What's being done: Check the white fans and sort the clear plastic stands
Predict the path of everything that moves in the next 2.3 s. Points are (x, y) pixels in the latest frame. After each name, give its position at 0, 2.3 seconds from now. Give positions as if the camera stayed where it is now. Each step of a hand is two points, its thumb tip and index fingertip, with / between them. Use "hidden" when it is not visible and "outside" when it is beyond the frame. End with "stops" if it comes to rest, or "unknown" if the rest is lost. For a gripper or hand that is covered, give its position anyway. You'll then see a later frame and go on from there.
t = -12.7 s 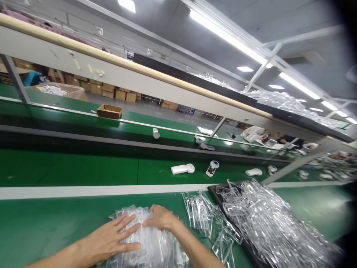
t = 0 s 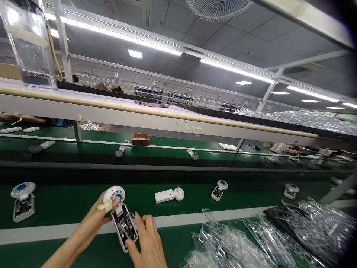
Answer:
white handheld fan: (120, 217) (149, 193)
clear plastic stand: (130, 227) (219, 223)
left hand: (118, 194)/(116, 189) (157, 186)/(152, 181)
right hand: (133, 244)/(135, 214) (223, 234)/(217, 222)

